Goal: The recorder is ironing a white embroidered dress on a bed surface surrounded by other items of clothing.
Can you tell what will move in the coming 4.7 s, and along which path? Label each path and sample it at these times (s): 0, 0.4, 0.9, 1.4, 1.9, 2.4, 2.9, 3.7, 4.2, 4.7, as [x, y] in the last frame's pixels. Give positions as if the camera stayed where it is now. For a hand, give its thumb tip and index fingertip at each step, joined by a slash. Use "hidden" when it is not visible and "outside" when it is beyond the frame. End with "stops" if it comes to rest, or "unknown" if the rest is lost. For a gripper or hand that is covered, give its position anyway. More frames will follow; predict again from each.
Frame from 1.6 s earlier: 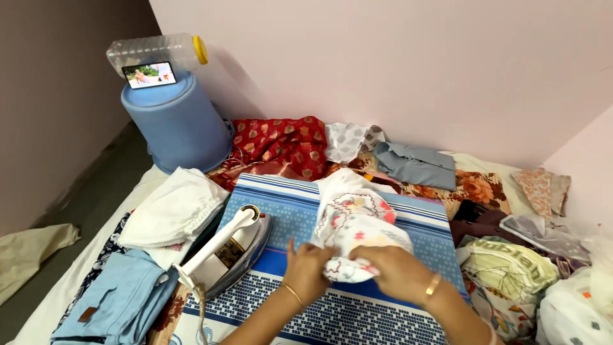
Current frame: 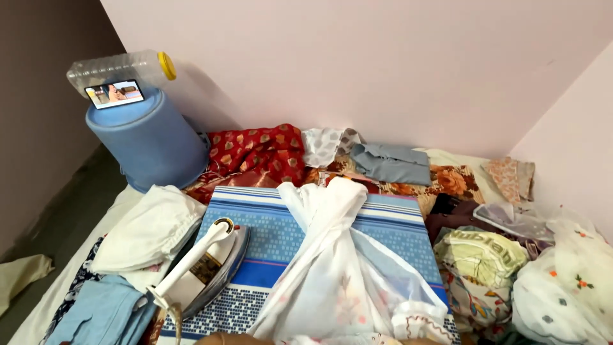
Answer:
white embroidered dress: [337, 278] [333, 268] [350, 249] [412, 227] [340, 246] [351, 262] [358, 266] [351, 316] [345, 309] outside
left hand: [268, 340]/[285, 320] [303, 259]/[292, 233] unknown
right hand: outside/[396, 315] [381, 258]/[373, 248] [402, 192]/[395, 195] [483, 100]/[479, 102] [326, 217]/[314, 192] [419, 288]/[438, 274] [397, 311]/[389, 297] outside [428, 265]/[425, 276] outside/[480, 328]

